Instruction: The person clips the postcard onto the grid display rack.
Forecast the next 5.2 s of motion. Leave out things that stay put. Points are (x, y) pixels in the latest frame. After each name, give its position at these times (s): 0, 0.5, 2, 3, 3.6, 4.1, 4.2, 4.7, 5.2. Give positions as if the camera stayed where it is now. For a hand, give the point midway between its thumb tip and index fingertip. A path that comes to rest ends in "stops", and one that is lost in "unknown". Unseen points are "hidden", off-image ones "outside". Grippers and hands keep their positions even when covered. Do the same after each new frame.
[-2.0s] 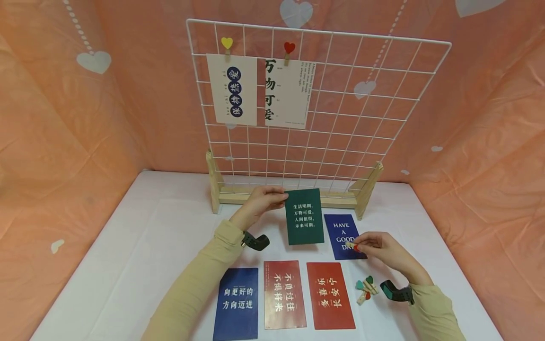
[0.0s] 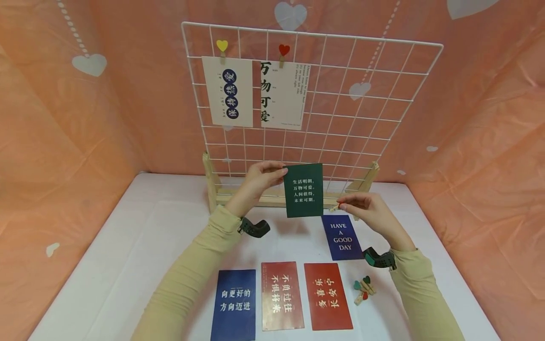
dark green postcard: (304, 190) (309, 185) (319, 154) (324, 130) (327, 119) (328, 111) (330, 110) (329, 105) (330, 103)
wooden clip with red heart: (336, 207) (332, 196) (337, 160) (342, 125) (346, 106) (346, 97) (347, 95) (349, 82) (350, 71)
left hand: (283, 168) (288, 162) (298, 130) (304, 106) (306, 94) (311, 85) (312, 83) (313, 78) (314, 74)
right hand: (336, 205) (334, 192) (339, 155) (345, 118) (349, 100) (350, 89) (350, 87) (351, 76) (352, 62)

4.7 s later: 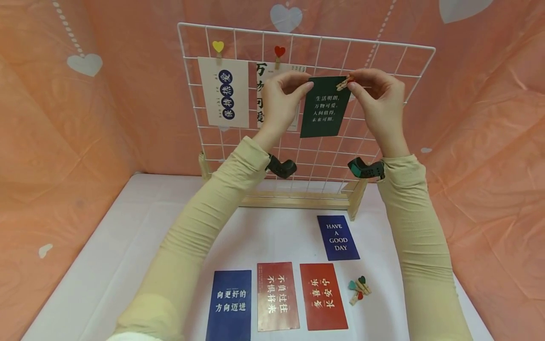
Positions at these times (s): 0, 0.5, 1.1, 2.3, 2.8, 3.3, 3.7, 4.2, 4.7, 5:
wooden clip with red heart: (344, 83) (344, 73) (343, 66) (340, 66) (337, 66) stops
right hand: (346, 77) (346, 64) (345, 56) (341, 56) (337, 57) (338, 56) (335, 55) (332, 57) (335, 51) (344, 51)

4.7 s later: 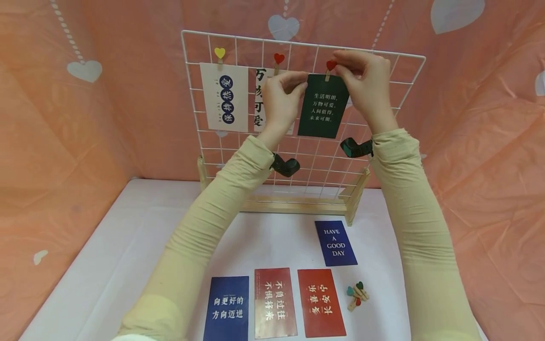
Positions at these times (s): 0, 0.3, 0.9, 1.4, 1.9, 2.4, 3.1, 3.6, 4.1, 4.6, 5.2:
left hand: (304, 77) (304, 78) (301, 82) (299, 97) (299, 124) (299, 152) (303, 178) (302, 191) (304, 204) (305, 213) (307, 222)
right hand: (331, 56) (340, 57) (335, 85) (335, 92) (340, 106) (344, 128) (347, 163) (351, 188) (353, 209) (359, 228) (360, 246)

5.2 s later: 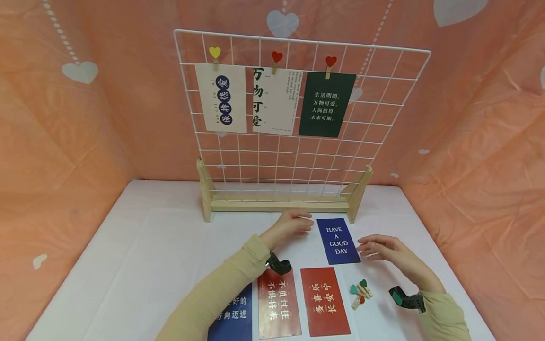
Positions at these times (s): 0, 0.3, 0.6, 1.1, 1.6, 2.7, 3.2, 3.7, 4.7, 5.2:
blue HAVE A GOOD DAY postcard: (338, 241) (338, 241) (338, 241) (338, 241) (338, 241) (338, 241) (338, 240) (339, 241) (335, 233) (331, 228)
right hand: (363, 244) (361, 257) (360, 267) (359, 271) (357, 272) (362, 270) (363, 269) (366, 271) (365, 279) (364, 281)

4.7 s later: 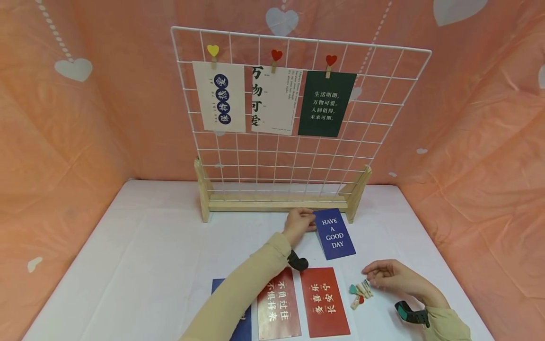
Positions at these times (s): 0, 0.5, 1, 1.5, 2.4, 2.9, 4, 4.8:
blue HAVE A GOOD DAY postcard: (334, 233) (331, 228) (322, 225) (319, 223) (315, 220) (311, 215) (311, 200) (322, 189)
wooden clip with dark green heart: (367, 286) (367, 286) (367, 286) (367, 288) (371, 284) (367, 267) (354, 220) (354, 198)
left hand: (312, 215) (309, 211) (303, 207) (299, 206) (295, 202) (291, 197) (289, 179) (301, 166)
right hand: (364, 279) (363, 281) (362, 282) (364, 284) (369, 278) (363, 261) (353, 219) (356, 195)

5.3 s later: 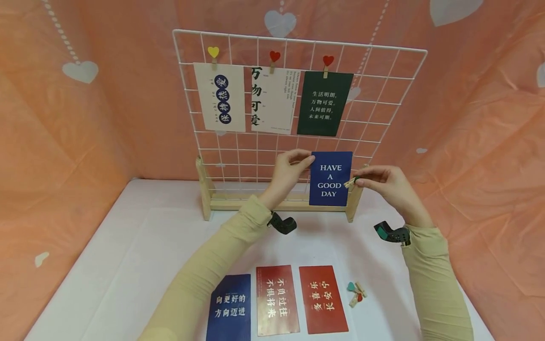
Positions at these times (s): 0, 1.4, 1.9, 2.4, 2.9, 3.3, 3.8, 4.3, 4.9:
blue HAVE A GOOD DAY postcard: (330, 178) (347, 139) (357, 124) (362, 116) (366, 110) stops
wooden clip with dark green heart: (351, 182) (365, 138) (372, 118) (377, 106) (385, 85) (388, 77) (388, 75) (384, 73) (382, 76)
left hand: (311, 156) (333, 116) (342, 102) (348, 93) (354, 86) (355, 83) stops
right hand: (353, 178) (368, 135) (376, 113) (382, 99) (390, 78) (395, 66) (398, 62) (391, 60) (386, 64)

